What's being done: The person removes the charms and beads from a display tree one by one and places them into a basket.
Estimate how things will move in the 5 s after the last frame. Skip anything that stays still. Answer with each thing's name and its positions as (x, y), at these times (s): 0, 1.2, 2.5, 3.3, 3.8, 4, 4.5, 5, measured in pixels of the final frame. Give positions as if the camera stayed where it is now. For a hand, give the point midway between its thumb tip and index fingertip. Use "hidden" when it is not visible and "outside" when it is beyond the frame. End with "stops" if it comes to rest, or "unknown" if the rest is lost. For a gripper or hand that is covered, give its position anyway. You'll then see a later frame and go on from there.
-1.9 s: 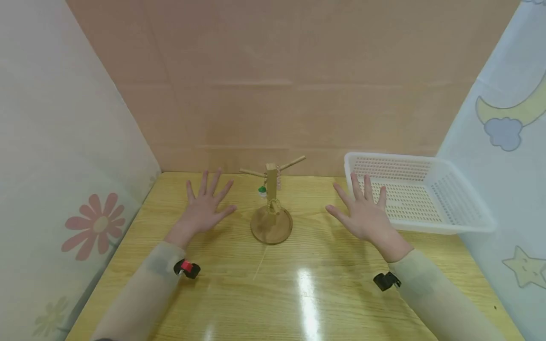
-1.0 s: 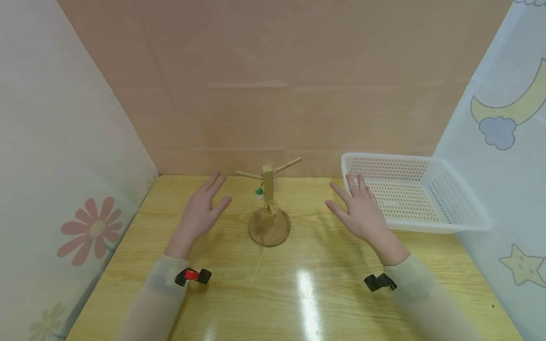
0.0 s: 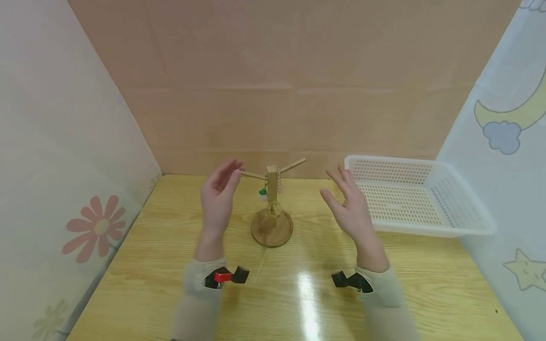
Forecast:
right hand: (330, 181) (282, 181) (281, 182) (281, 183) (282, 180) (281, 180) (281, 179) (294, 174)

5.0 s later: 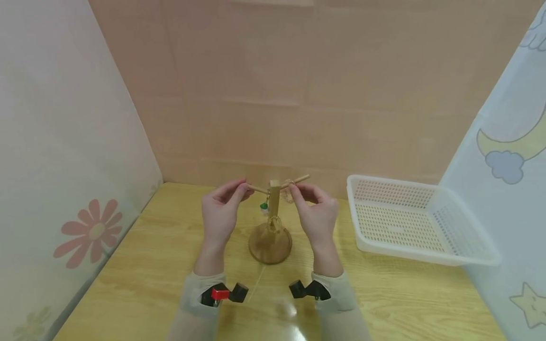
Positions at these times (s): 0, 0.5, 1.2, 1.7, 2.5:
pink bead bracelet with red charm: (288, 191) (298, 187) (309, 189) (315, 190) (334, 201)
right hand: (297, 188) (309, 181) (319, 180) (325, 183) (345, 195)

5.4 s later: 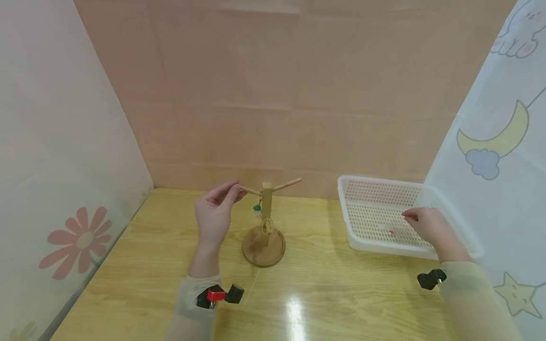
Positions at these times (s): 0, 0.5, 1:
right hand: (412, 220) (411, 215) (400, 205)

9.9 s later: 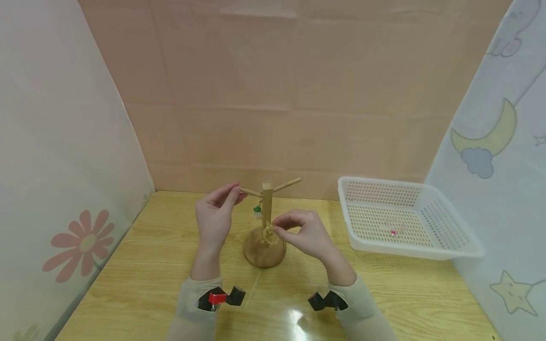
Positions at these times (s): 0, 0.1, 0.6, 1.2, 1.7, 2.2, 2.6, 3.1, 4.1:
yellow bead bracelet: (269, 236) (269, 235) (269, 236) (270, 237) (272, 236) (275, 237) (279, 233) (287, 230) (317, 225)
right hand: (276, 230) (276, 230) (277, 231) (277, 231) (279, 231) (283, 231) (287, 228) (294, 227) (327, 221)

